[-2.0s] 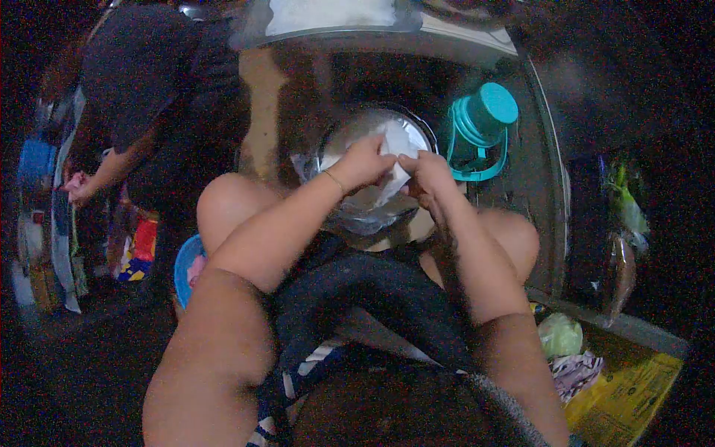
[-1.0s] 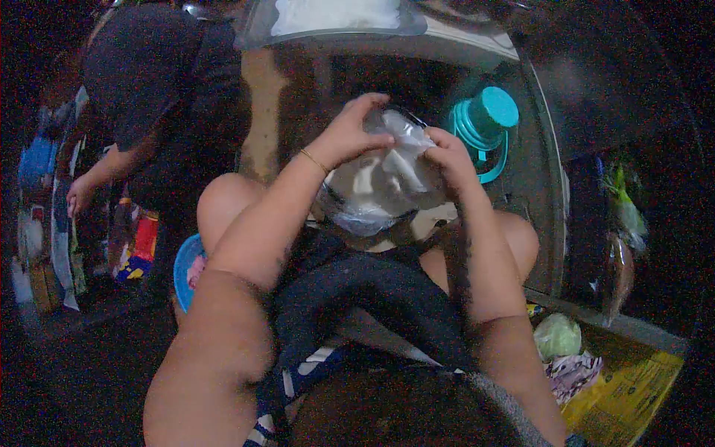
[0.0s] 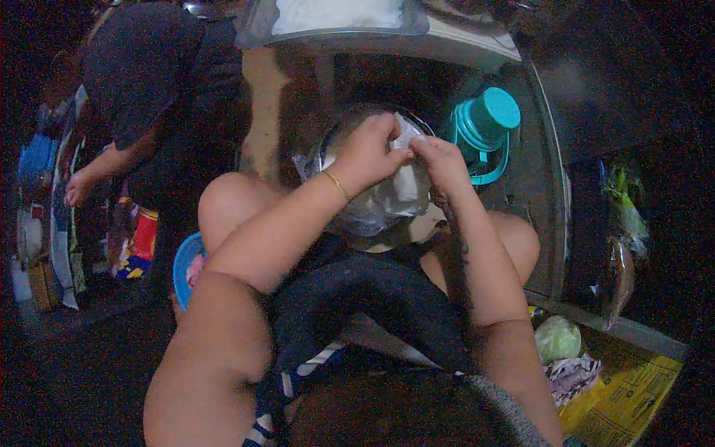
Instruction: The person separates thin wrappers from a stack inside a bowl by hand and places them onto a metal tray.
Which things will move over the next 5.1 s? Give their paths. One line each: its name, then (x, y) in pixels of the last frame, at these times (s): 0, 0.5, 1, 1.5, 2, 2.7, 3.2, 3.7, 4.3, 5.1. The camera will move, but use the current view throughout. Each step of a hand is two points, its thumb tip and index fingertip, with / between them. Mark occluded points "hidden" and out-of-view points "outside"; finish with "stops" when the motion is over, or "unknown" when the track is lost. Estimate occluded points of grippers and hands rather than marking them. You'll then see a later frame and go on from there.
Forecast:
left hand: (408, 149)/(394, 135) (399, 146)/(392, 140) (396, 139)/(391, 138) (405, 139)/(396, 140) (399, 143)/(386, 141) (405, 144)/(393, 138) (393, 137)/(386, 134) (404, 140)/(401, 136) (411, 142)/(400, 137) (388, 135)/(382, 131)
right hand: (412, 145)/(408, 146) (414, 149)/(416, 142) (420, 151)/(419, 148) (415, 149)/(416, 142) (421, 146)/(423, 149) (414, 146)/(416, 146) (420, 148)/(422, 144) (409, 146)/(411, 145) (415, 143)/(414, 148) (413, 142)/(417, 145)

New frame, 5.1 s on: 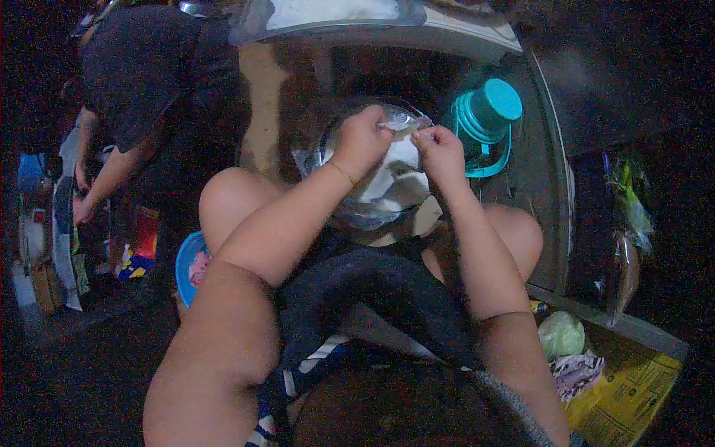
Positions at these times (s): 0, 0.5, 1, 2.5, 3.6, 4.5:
left hand: (388, 129)/(382, 124) (402, 134)/(399, 131) (412, 138)/(398, 139) (400, 148)/(392, 136) (396, 142)/(386, 131) (398, 142)/(393, 134)
right hand: (414, 135)/(418, 138) (410, 136)/(414, 138) (418, 134)/(425, 133) (413, 144)/(422, 147) (419, 152)/(424, 146) (425, 136)/(433, 132)

